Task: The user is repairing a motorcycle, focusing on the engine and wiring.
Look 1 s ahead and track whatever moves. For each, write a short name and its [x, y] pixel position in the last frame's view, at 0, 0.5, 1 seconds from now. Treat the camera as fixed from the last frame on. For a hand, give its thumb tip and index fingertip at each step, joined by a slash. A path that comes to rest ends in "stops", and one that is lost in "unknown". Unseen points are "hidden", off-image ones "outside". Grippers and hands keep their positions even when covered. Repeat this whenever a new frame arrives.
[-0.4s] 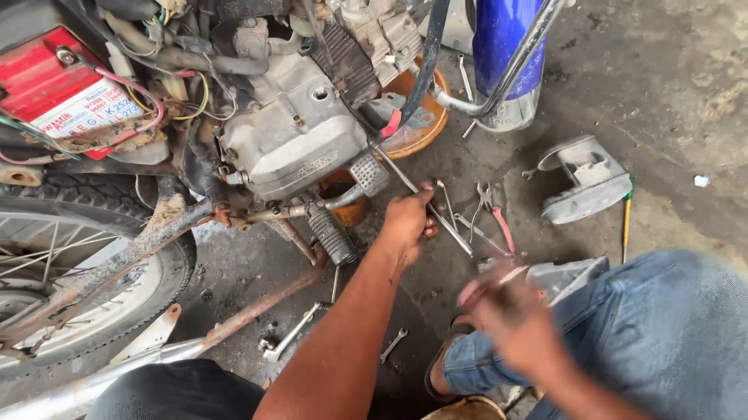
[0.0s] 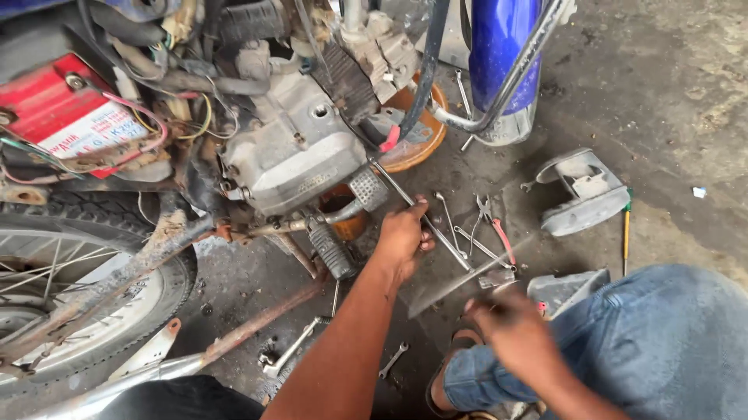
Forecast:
long chrome socket wrench: [423, 217] [423, 225] [409, 259]
thin metal T-handle tool: [475, 274] [493, 327] hidden
left hand: [423, 200]/[425, 200] [421, 202]/[423, 204] [415, 261]/[412, 273]
right hand: [461, 317]/[466, 316] [473, 341]/[471, 336] [391, 161]/[388, 168]

